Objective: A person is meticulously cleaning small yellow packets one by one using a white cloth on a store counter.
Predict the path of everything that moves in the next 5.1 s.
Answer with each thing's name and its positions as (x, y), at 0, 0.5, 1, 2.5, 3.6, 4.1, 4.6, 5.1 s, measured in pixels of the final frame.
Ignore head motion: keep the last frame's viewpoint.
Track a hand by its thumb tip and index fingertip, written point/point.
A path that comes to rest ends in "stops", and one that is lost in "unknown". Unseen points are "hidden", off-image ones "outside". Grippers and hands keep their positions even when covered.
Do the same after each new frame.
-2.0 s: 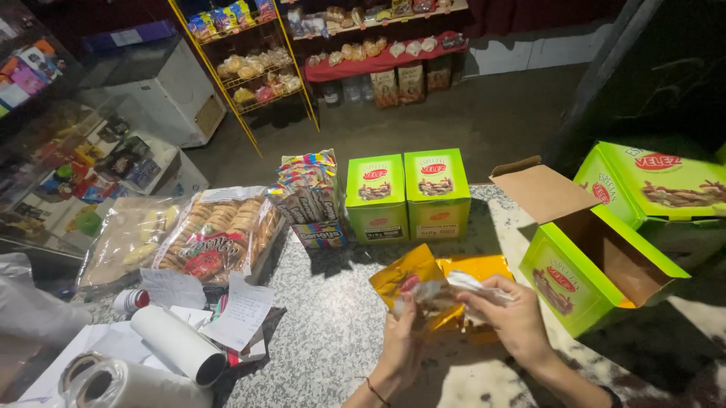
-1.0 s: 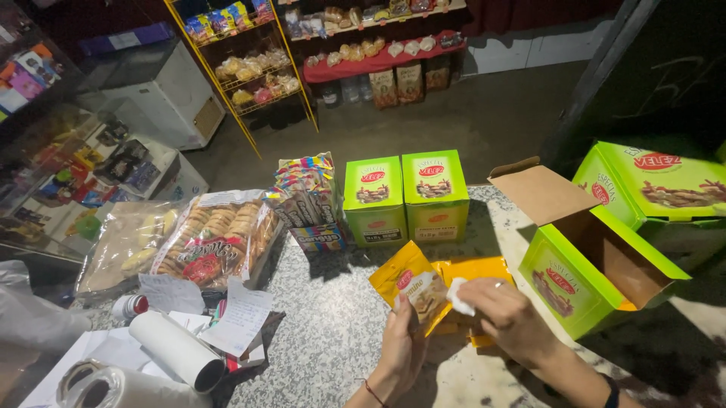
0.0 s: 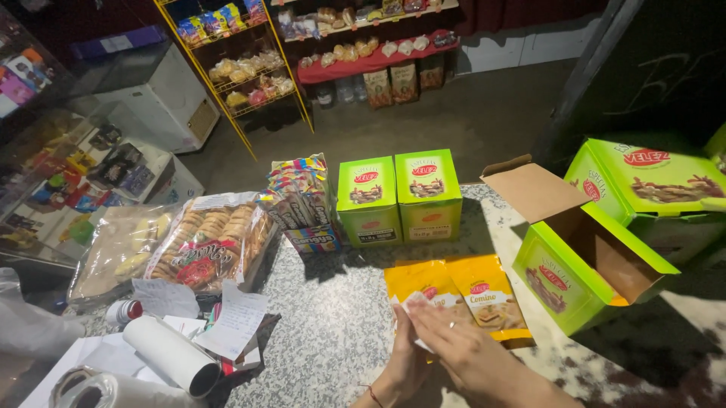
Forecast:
white cloth: (413, 317) (408, 307) (431, 293) (605, 278) (581, 256) (547, 226) (477, 362) (490, 314)
yellow cumin packet: (429, 301) (436, 299) (427, 309) (562, 206) hidden hidden hidden hidden
yellow cumin packet: (402, 278) (402, 278) (402, 278) (402, 278) (402, 278) (416, 295) (418, 293) (439, 284)
left hand: (394, 306)/(435, 293) (390, 299)/(453, 296) (424, 311)/(440, 296) (409, 301)/(424, 285) (441, 314)/(440, 300) (430, 323)/(444, 300) (383, 290)/(392, 282) (442, 317)/(429, 301)
right hand: (436, 350)/(407, 315) (420, 365)/(399, 328) (422, 345)/(432, 281) (580, 228)/(590, 210) (581, 253)/(582, 246) (565, 258)/(544, 246) (443, 351)/(447, 347) (456, 294)/(449, 292)

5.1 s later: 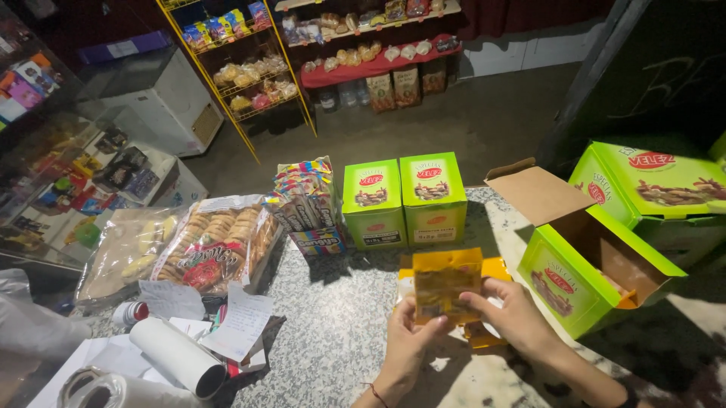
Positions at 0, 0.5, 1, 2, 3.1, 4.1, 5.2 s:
white cloth: (495, 317) (460, 290) (435, 317) (434, 294) (416, 307) (479, 316) (456, 302)
yellow cumin packet: (447, 287) (414, 291) (403, 289) (417, 296) (447, 323) (429, 299) (418, 292)
left hand: (447, 320)/(433, 304) (425, 304)/(430, 288) (412, 302)/(418, 290) (394, 299)/(425, 281) (385, 306)/(451, 295) (427, 310)/(388, 270) (406, 297)/(419, 291)
right hand: (460, 298)/(453, 296) (477, 305)/(465, 267) (448, 337)/(426, 322) (437, 330)/(425, 293) (415, 405)/(406, 322) (463, 321)/(448, 298) (456, 321)/(447, 316)

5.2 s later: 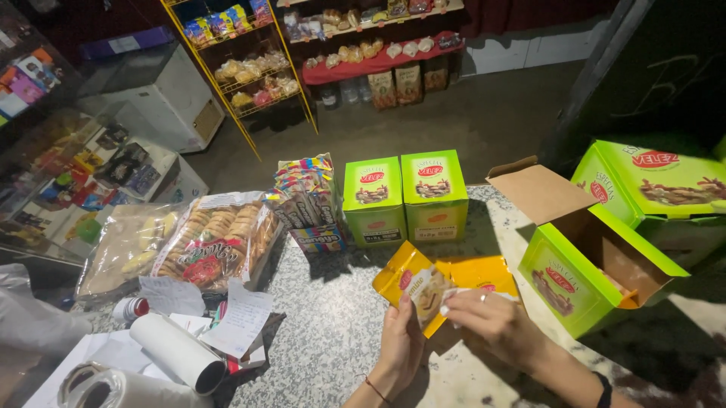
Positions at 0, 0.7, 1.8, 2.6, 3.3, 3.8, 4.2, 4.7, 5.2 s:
white cloth: (456, 299) (444, 304) (433, 320) (455, 299) (475, 291) (496, 328) (678, 220) (618, 248) (510, 278)
yellow cumin packet: (417, 289) (420, 290) (445, 307) (451, 336) (440, 317) (453, 285) (629, 232) (618, 272) hidden
left hand: (405, 294)/(419, 288) (412, 303)/(418, 310) (387, 305)/(446, 302) (412, 307)/(438, 299) (413, 299)/(429, 297) (402, 300)/(412, 283) (409, 299)/(421, 287) (412, 299)/(422, 288) (418, 299)/(425, 290)
right hand: (456, 319)/(447, 313) (464, 314)/(435, 302) (436, 360)/(410, 320) (461, 324)/(426, 299) (488, 285)/(461, 280) (473, 286)/(469, 278) (648, 221)/(664, 215) (628, 253)/(621, 241) (529, 316)/(520, 318)

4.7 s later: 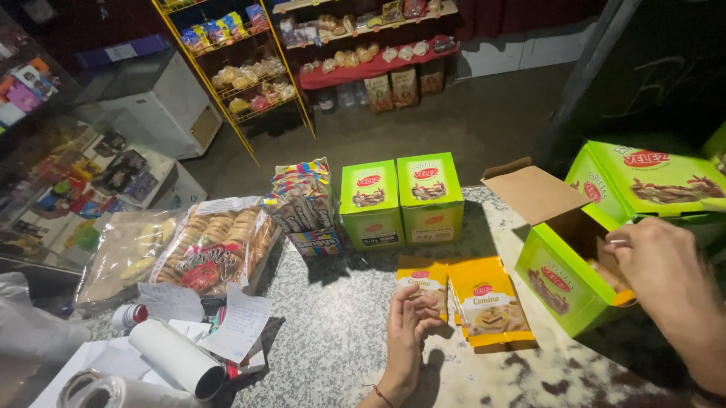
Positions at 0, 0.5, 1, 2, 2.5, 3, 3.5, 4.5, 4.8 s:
white cloth: (613, 246) (507, 277) (500, 301) (460, 280) (431, 335) (434, 342) (453, 302) (438, 306) (416, 336)
yellow cumin packet: (489, 301) (489, 301) (484, 295) (423, 304) (410, 291) (405, 290) (412, 301) (414, 300) (431, 298)
left hand: (411, 300)/(420, 289) (416, 299)/(423, 290) (415, 299)/(423, 289) (426, 310)/(448, 321) (411, 297)/(433, 294) (411, 299)/(429, 292) (413, 304)/(426, 290) (383, 292)/(420, 275) (380, 295)/(442, 292)
right hand: (622, 250)/(615, 239) (526, 315)/(518, 317) (474, 345)/(474, 309) (456, 296)/(458, 313) (447, 341)/(435, 327) (443, 346)/(424, 337) (461, 312)/(446, 290) (446, 330)/(427, 293) (415, 389)/(406, 319)

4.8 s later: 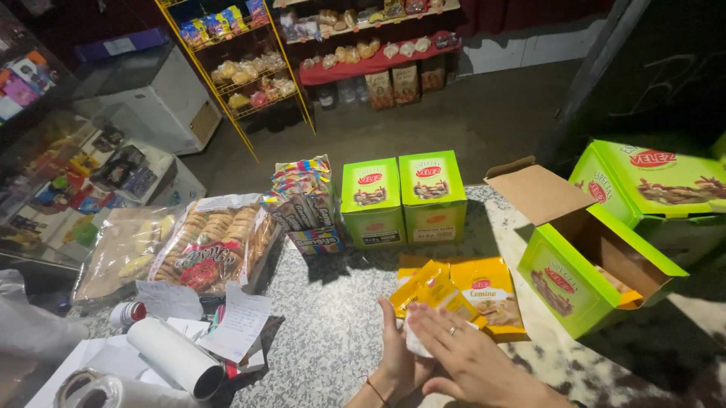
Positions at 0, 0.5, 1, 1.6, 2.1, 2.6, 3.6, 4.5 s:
white cloth: (419, 338) (425, 315) (441, 296) (459, 323) (475, 296) (448, 328) (463, 299) (437, 319)
yellow cumin packet: (436, 301) (427, 308) (445, 330) (428, 296) (415, 301) (412, 298) (422, 307) (444, 332)
left hand: (382, 296)/(445, 293) (383, 297)/(438, 282) (394, 308)/(455, 296) (411, 307)/(394, 273) (416, 303)/(435, 293) (414, 301)/(437, 290) (385, 294)/(442, 282) (391, 303)/(446, 302)
right hand: (417, 390)/(408, 320) (417, 393)/(420, 305) (430, 361)/(438, 280) (456, 323)/(443, 300) (464, 296)/(462, 279) (443, 348)/(430, 340) (462, 315)/(439, 304) (437, 345)/(412, 323)

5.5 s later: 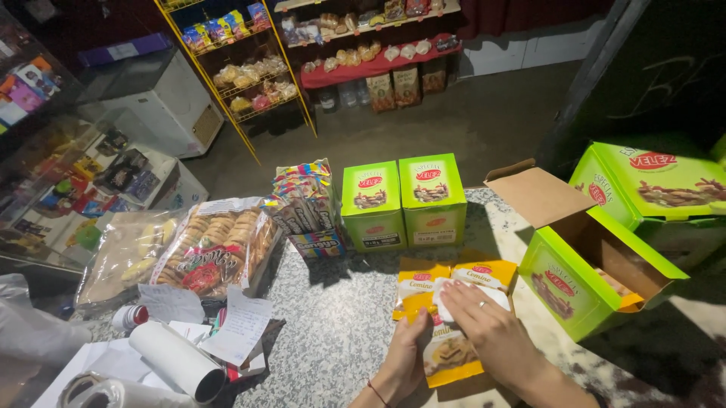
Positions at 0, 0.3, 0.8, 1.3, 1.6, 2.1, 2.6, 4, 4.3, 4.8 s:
white cloth: (467, 299) (465, 280) (487, 340) (676, 214) (606, 249) (609, 240) (569, 240) (548, 235) (506, 271) (473, 311)
yellow cumin packet: (442, 338) (440, 329) (439, 300) (632, 241) (591, 256) (598, 261) hidden hidden (602, 280) (602, 280)
yellow cumin packet: (483, 283) (483, 283) (483, 283) (483, 283) (483, 283) (483, 283) (483, 283) (491, 274) (446, 275) (448, 284)
left hand: (430, 307)/(443, 302) (419, 302)/(424, 314) (409, 300)/(425, 283) (417, 303)/(427, 293) (421, 305)/(429, 295) (424, 306)/(430, 294) (442, 316)/(444, 303) (486, 286)/(477, 265) (433, 279)/(435, 270) (449, 298)/(450, 280)
right hand: (484, 323)/(442, 293) (470, 317)/(453, 263) (455, 312)/(448, 300) (642, 230)/(656, 230) (602, 257)/(600, 262) (612, 263)/(610, 250) (538, 275)/(558, 248) (575, 253)/(565, 249) (516, 281)/(514, 250) (489, 339)/(472, 319)

